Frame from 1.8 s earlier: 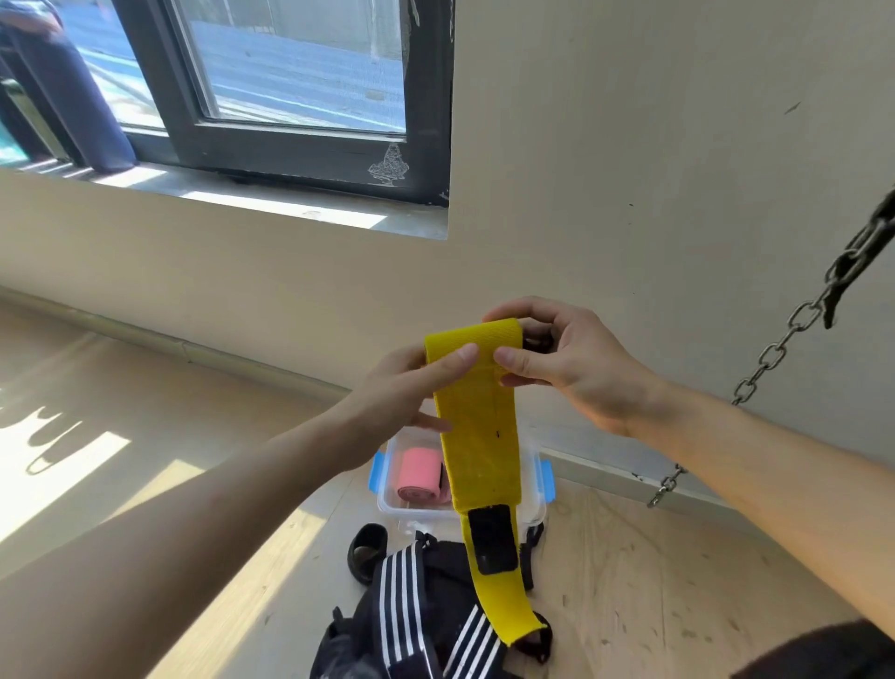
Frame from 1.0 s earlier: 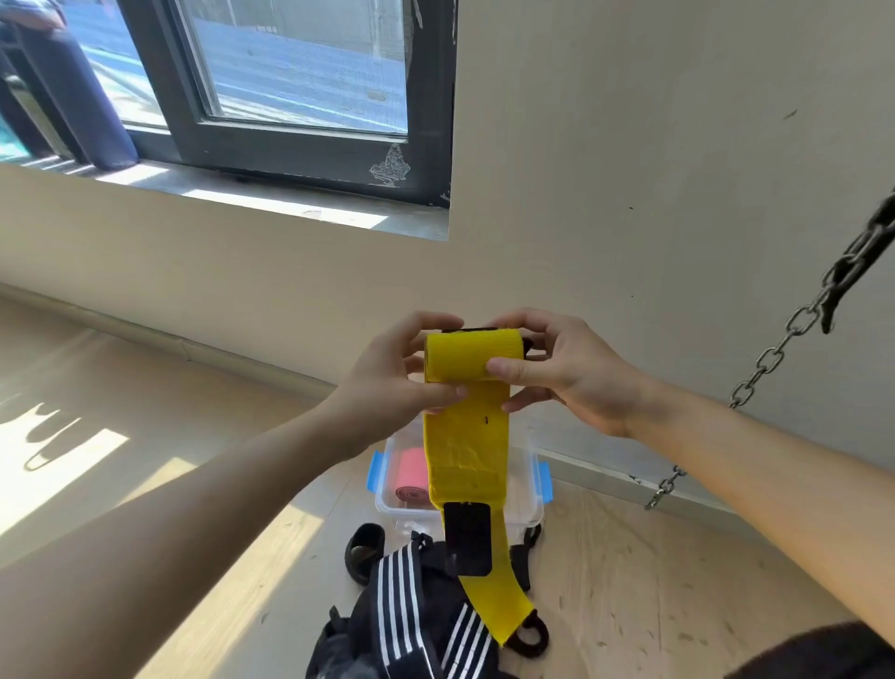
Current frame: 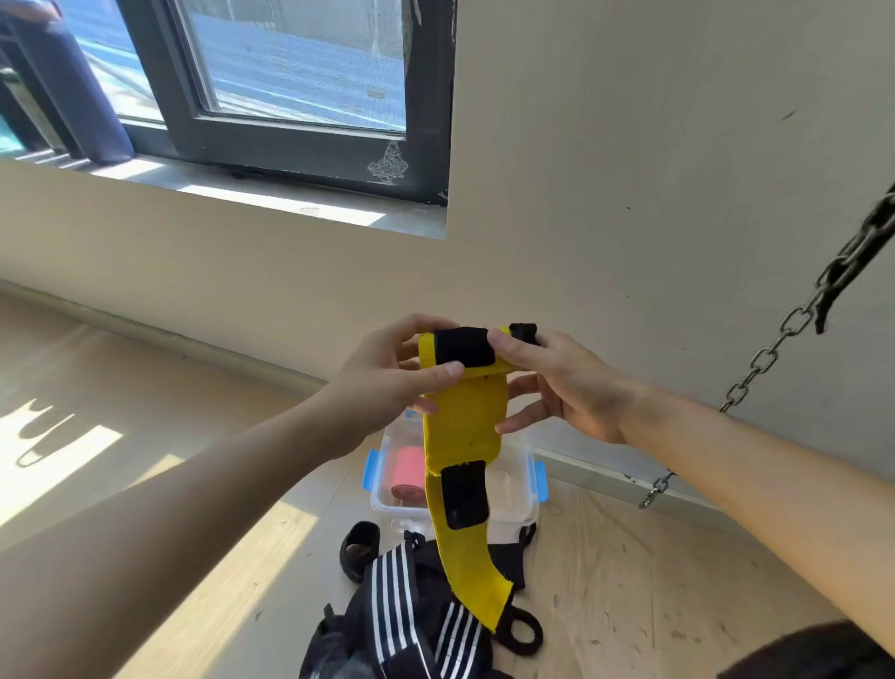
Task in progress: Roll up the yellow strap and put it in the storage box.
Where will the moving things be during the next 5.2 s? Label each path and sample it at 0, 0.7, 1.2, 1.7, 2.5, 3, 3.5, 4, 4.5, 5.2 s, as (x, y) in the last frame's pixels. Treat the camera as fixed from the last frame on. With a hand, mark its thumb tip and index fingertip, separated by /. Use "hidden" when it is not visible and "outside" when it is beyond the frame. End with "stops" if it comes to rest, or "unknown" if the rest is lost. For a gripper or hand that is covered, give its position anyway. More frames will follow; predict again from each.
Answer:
yellow strap: (463, 420) (467, 413) (462, 405) (466, 403) (463, 402) (459, 400) (463, 395) (457, 389) (460, 381) (450, 382)
black wrap with four white stripes: (422, 609) (422, 609) (422, 609) (422, 609) (411, 603) (399, 599) (401, 585) (402, 603) (403, 579) (400, 553)
left hand: (462, 364)/(459, 331) (463, 343)/(469, 353) (468, 385)/(459, 331) (458, 336)/(471, 358) (461, 364)/(448, 322) (457, 337)/(460, 330) (460, 375)/(453, 314) (459, 342)/(464, 328) (464, 370)/(452, 320) (461, 365)/(456, 341)
right hand: (489, 336)/(467, 349) (489, 375)/(480, 336) (484, 346)/(464, 345) (487, 374)/(481, 322) (480, 359)/(465, 331) (481, 389)/(479, 318) (484, 357)/(465, 326) (479, 388)/(474, 311) (478, 347)/(465, 323) (486, 343)/(455, 348)

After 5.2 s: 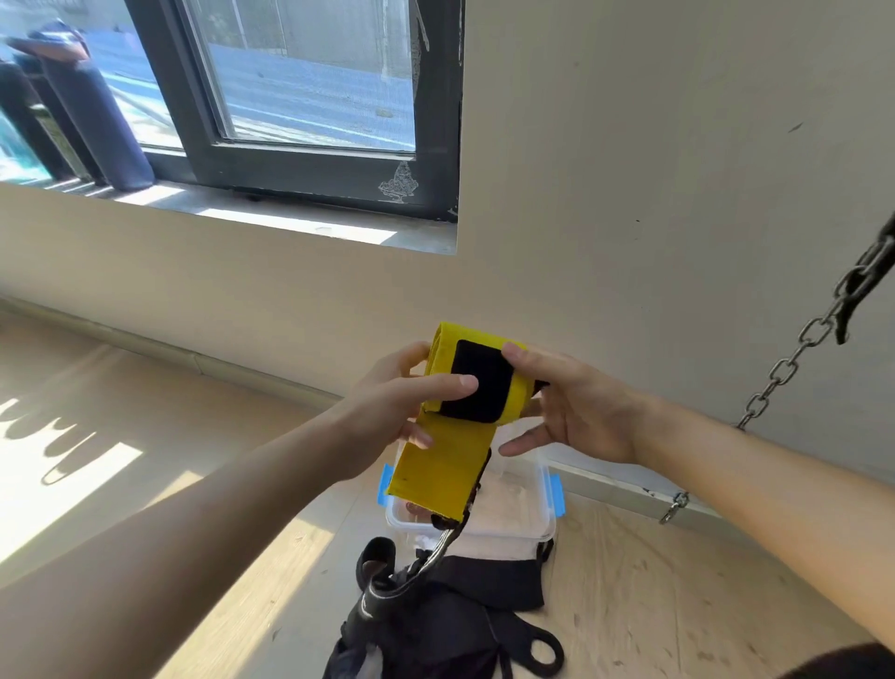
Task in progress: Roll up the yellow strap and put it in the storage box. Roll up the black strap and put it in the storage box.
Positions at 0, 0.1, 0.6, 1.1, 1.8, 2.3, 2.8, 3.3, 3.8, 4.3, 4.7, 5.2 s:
yellow strap: (464, 399) (465, 394) (482, 383) (446, 379) (431, 370) (476, 383) (475, 391) (475, 462) (468, 492) stops
black wrap with four white stripes: (417, 571) (417, 570) (452, 556) (461, 505) (475, 585) stops
left hand: (476, 382)/(469, 357) (470, 387)/(466, 350) (481, 355)/(480, 350) (435, 357)/(437, 356) (427, 360)/(424, 337) (478, 414)/(464, 349) (477, 393)/(455, 391) (460, 483)/(452, 467) (428, 523)/(426, 525) (426, 519)/(426, 524) (423, 529)/(422, 522) (443, 673)/(426, 644)
right hand: (499, 360)/(469, 365) (497, 359)/(467, 369) (493, 402)/(491, 333) (521, 395)/(488, 383) (527, 392)/(523, 390) (494, 384)/(475, 369) (492, 377)/(499, 378) (478, 460)/(489, 439) (467, 492)/(485, 468) (477, 491)/(491, 501) (477, 504)/(484, 482) outside/(482, 653)

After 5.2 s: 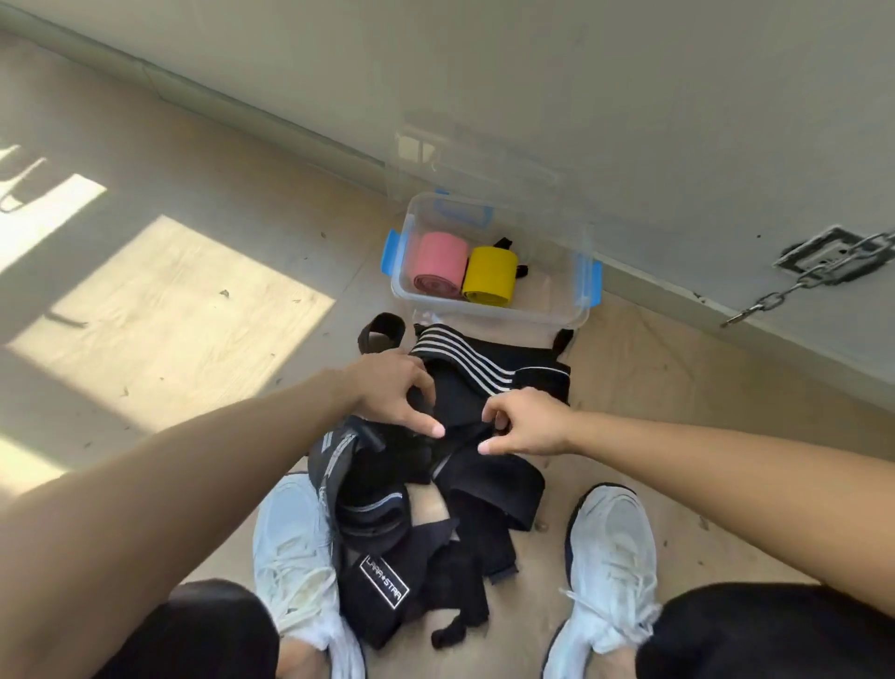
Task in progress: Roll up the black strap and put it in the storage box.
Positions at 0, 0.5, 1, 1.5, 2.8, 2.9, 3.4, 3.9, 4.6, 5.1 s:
black strap with two grey stripes: (340, 462) (396, 440) (449, 436) (498, 423) (573, 428) (583, 421) (573, 434) (579, 447) (585, 428) (622, 405)
black strap with two grey stripes: hidden (485, 468) (485, 468) (485, 468) (485, 468) (485, 468) (494, 465) (500, 450) (528, 377) (563, 335)
black wrap with four white stripes: (482, 364) (492, 368) (510, 351) stops
plain black strap: (427, 413) (415, 355) (419, 349) (396, 370) (435, 358) (412, 356) stops
left hand: (446, 435)/(428, 407) (426, 321)/(413, 315) (430, 324)/(418, 329) (396, 341)/(367, 350) (383, 371)/(397, 337) (428, 403)/(448, 371) (452, 484)/(485, 467) (459, 449)/(461, 440) (517, 366)/(513, 354) (540, 345)/(534, 337)
right hand: (477, 447)/(484, 422) (553, 415)/(526, 394) (448, 399)/(458, 372) (465, 389)/(458, 390) (570, 373)/(573, 372) (594, 368)/(594, 365) (565, 419)/(568, 419) (567, 417)/(569, 416) (546, 373)/(548, 372) (611, 291)/(612, 295)

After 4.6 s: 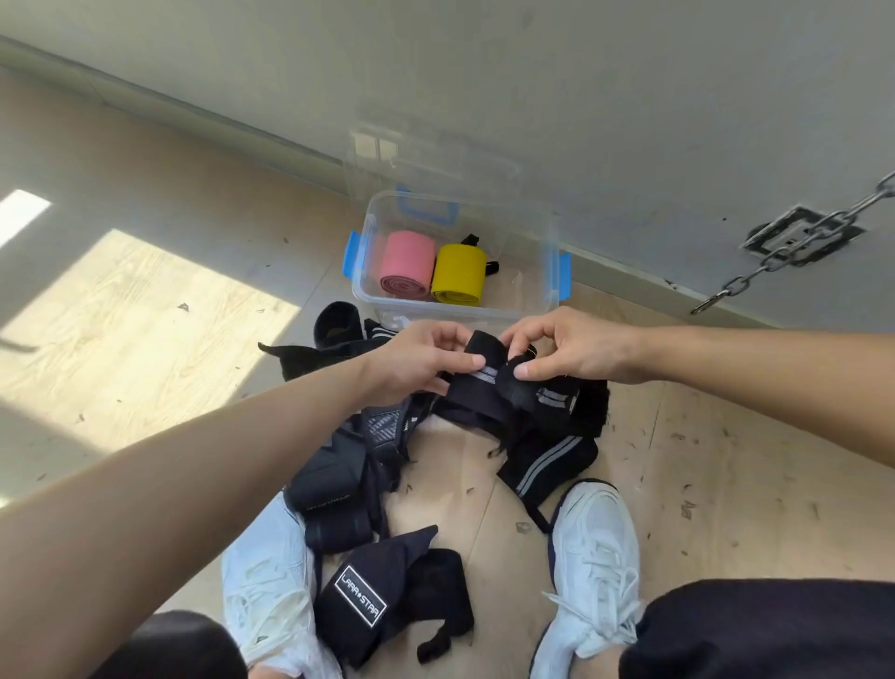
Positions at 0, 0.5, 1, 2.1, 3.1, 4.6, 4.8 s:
black strap with two grey stripes: (557, 427) (587, 404) (649, 401) (581, 417) (537, 415) (493, 303) (475, 290)
black strap with two grey stripes: (475, 385) (494, 340) (480, 251) (395, 344) (411, 360) (403, 202) (374, 251)
left hand: (484, 366)/(479, 354) (502, 345)/(497, 337) (444, 269)/(453, 283) (353, 199)/(392, 194) (442, 301)/(430, 282) (473, 142)/(467, 122) (485, 191)/(445, 99)
right hand: (512, 373)/(514, 372) (568, 285)/(568, 289) (653, 183)/(652, 182) (548, 235)/(553, 236) (516, 246)/(502, 251) (523, 122)/(543, 105) (516, 120)/(554, 83)

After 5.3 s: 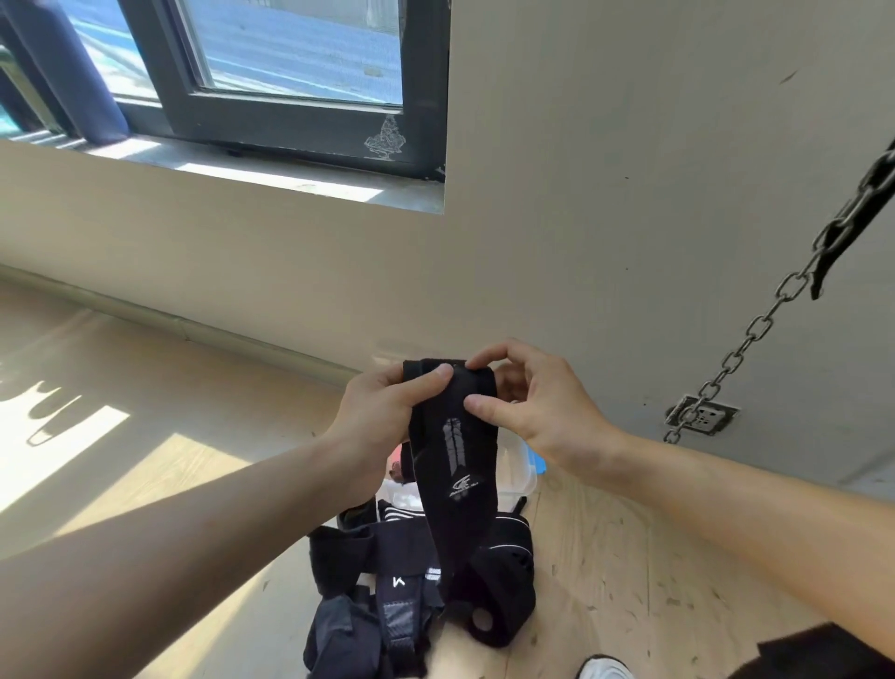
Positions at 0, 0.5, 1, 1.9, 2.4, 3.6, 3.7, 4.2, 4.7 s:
black strap with two grey stripes: (461, 476) (464, 480) (496, 468) (438, 469) (462, 430) (471, 410) (462, 408) (452, 398) (435, 413)
black strap with two grey stripes: (415, 420) (416, 431) (469, 574) (469, 574) (415, 610) (465, 561) (463, 566) (463, 587) (426, 583)
left hand: (452, 370)/(458, 378) (454, 378)/(462, 382) (439, 401)/(437, 387) (428, 439)/(435, 438) (440, 409)/(451, 386) (456, 344)/(460, 321) (450, 332)/(458, 320) (438, 307)/(442, 295) (425, 326)/(424, 319)
right hand: (466, 397)/(470, 373) (458, 392)/(471, 379) (474, 414)/(464, 407) (502, 448)/(492, 442) (484, 389)/(483, 377) (476, 325)/(463, 342) (478, 326)/(469, 329) (479, 305)/(464, 285) (464, 335)/(450, 308)

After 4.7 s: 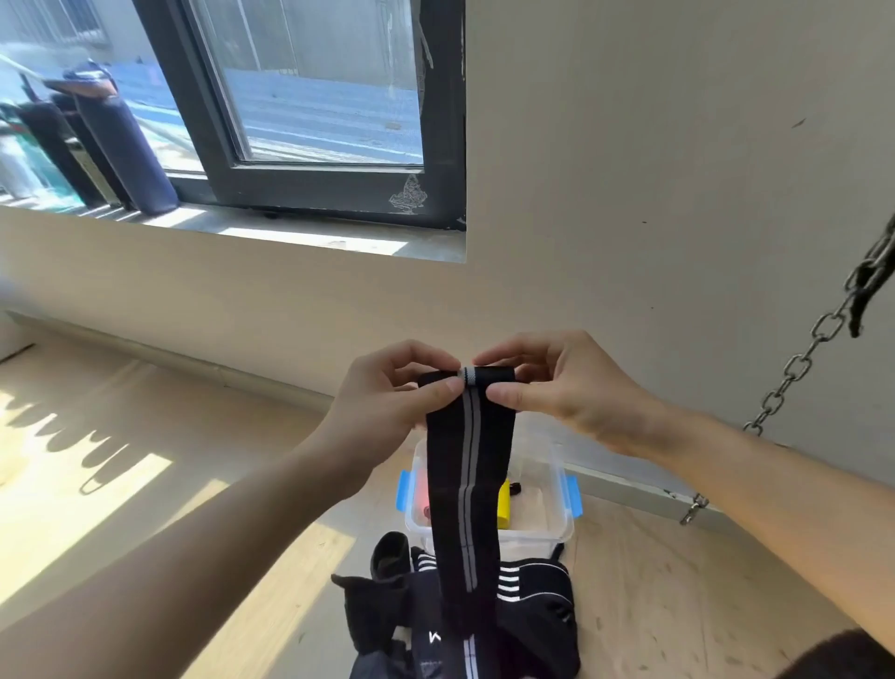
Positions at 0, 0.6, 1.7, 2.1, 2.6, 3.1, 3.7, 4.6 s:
black strap with two grey stripes: (468, 469) (483, 452) (482, 459) (474, 461) (479, 457) (470, 462) (480, 453) (477, 449)
black strap with two grey stripes: (470, 655) (485, 635) (490, 648) (467, 644) (478, 639) (460, 638) (471, 628) (476, 636)
left hand: (456, 383)/(454, 376) (465, 379)/(472, 373) (470, 383)/(469, 373) (466, 390)/(474, 394) (463, 402)/(468, 387) (461, 398)/(466, 385) (477, 401)/(482, 392) (477, 408)/(474, 390)
right hand: (494, 389)/(479, 364) (496, 378)/(483, 367) (490, 385)/(480, 373) (497, 396)/(483, 364) (495, 393)/(487, 382) (493, 399)/(485, 367) (496, 392)/(487, 378) (491, 394)/(479, 377)

